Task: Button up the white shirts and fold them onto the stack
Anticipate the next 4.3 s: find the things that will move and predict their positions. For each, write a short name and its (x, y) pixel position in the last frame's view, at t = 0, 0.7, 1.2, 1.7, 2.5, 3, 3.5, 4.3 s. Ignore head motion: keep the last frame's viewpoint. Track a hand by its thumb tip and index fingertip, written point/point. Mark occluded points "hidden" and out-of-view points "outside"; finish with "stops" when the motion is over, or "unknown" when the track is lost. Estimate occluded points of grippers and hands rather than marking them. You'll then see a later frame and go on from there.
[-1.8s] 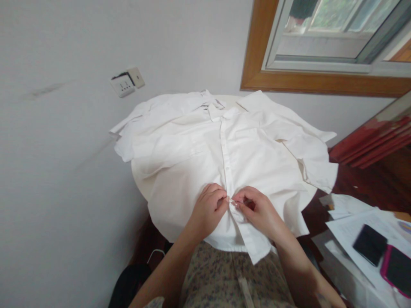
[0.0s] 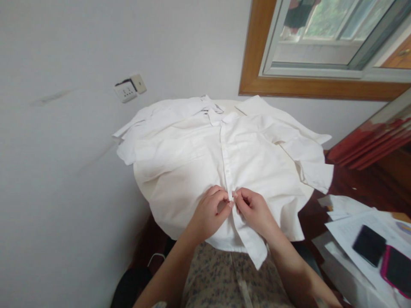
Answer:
white button-up shirt: (227, 172) (228, 173) (230, 177) (230, 178) (229, 179) (231, 178) (229, 178) (230, 181)
left hand: (230, 203)/(229, 207) (226, 199)/(228, 203) (218, 195)/(221, 184) (226, 213)/(225, 191) (225, 182)/(227, 169) (220, 196)/(225, 181) (224, 170)/(226, 158) (225, 152)/(225, 143)
right hand: (234, 195)/(239, 208) (255, 195)/(247, 194) (266, 197)/(263, 176) (253, 198)/(248, 176) (240, 184)/(235, 168) (253, 201)/(249, 181) (235, 175)/(232, 161) (231, 151)/(232, 143)

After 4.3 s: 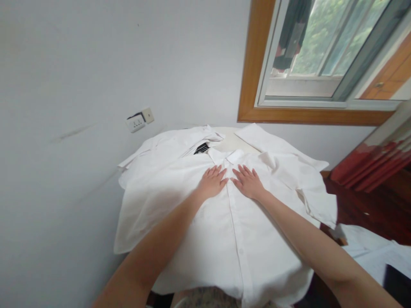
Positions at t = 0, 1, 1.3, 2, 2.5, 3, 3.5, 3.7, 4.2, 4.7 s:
white button-up shirt: (232, 211) (229, 205) (229, 202) (229, 201) (230, 204) (229, 205) (230, 208) (232, 210) (233, 214) (234, 214)
left hand: (227, 180)/(226, 170) (210, 157)/(210, 152) (210, 156)/(213, 155) (219, 162)/(222, 157) (221, 164)/(221, 155) (221, 163)/(224, 157) (199, 190)/(196, 187) (187, 188)/(189, 191) (187, 177)/(182, 186) (184, 174)/(178, 181)
right hand: (233, 179)/(234, 170) (234, 174)/(240, 163) (232, 162)/(235, 157) (234, 166)/(231, 162) (230, 165)/(231, 158) (228, 166)/(228, 156) (220, 172)/(216, 172) (201, 189)/(202, 186) (217, 186)/(219, 188) (281, 186)/(277, 185)

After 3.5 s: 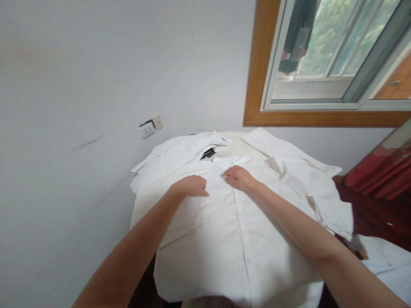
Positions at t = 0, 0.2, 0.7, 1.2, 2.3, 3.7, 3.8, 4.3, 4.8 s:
left hand: (206, 195)/(203, 192) (195, 193)/(196, 196) (194, 183)/(190, 191) (192, 179)/(186, 186) (195, 162)/(194, 160) (184, 168)/(179, 169) (184, 174)/(179, 179) (181, 183)/(175, 193) (178, 193)/(172, 203)
right hand: (227, 177)/(223, 177) (208, 194)/(209, 191) (224, 192)/(226, 194) (290, 193)/(286, 191) (313, 228)/(310, 212) (316, 233)/(315, 215) (315, 234)/(316, 215) (316, 235)/(312, 216) (315, 235)/(312, 215)

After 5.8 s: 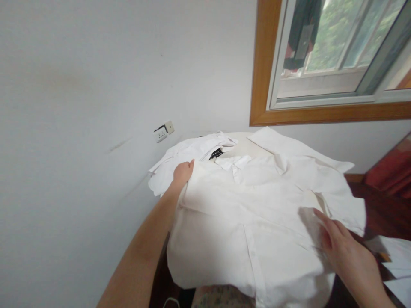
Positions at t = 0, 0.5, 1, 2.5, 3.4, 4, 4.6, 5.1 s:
left hand: (194, 161)/(190, 170) (192, 158)/(189, 164) (198, 193)/(198, 183) (245, 205)/(250, 195) (289, 229)/(296, 213) (286, 245)/(295, 227) (256, 233)/(263, 230) (222, 221)/(229, 204)
right hand: (324, 229)/(318, 210) (322, 228)/(318, 210) (323, 229)/(319, 210) (322, 221)/(321, 205) (330, 227)/(331, 204) (331, 224)/(319, 209) (330, 227)/(323, 215) (300, 245)/(292, 223)

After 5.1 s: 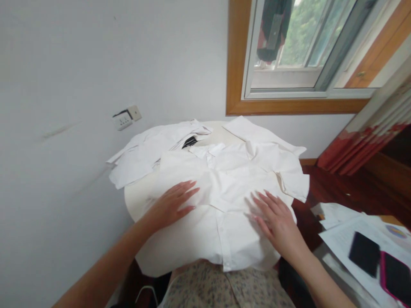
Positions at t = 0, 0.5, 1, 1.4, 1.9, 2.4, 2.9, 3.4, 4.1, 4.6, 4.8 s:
left hand: (192, 206)/(199, 190) (157, 201)/(168, 197) (148, 200)/(156, 193) (181, 191)/(189, 181) (185, 186)/(186, 172) (178, 172)/(177, 162) (201, 189)/(204, 176) (195, 180)/(195, 169) (218, 199)/(223, 185) stops
right hand: (259, 217)/(254, 200) (259, 221)/(252, 212) (268, 225)/(253, 215) (245, 213)/(237, 202) (234, 215)/(229, 198) (236, 215)/(229, 199) (213, 210)/(211, 195) (218, 219)/(215, 200) (244, 194)/(240, 189) (283, 186)/(290, 186) (285, 186)/(288, 189)

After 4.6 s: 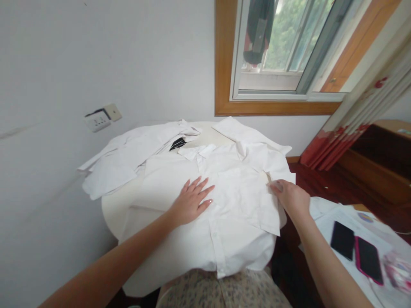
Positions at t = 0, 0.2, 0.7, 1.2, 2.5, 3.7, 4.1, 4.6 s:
right hand: (273, 185)/(279, 185) (275, 185)/(278, 188) (288, 169)/(287, 169) (203, 198)/(195, 190) (241, 143)/(239, 143) (229, 146)/(232, 146) (223, 144)/(225, 142) (199, 204)/(194, 203)

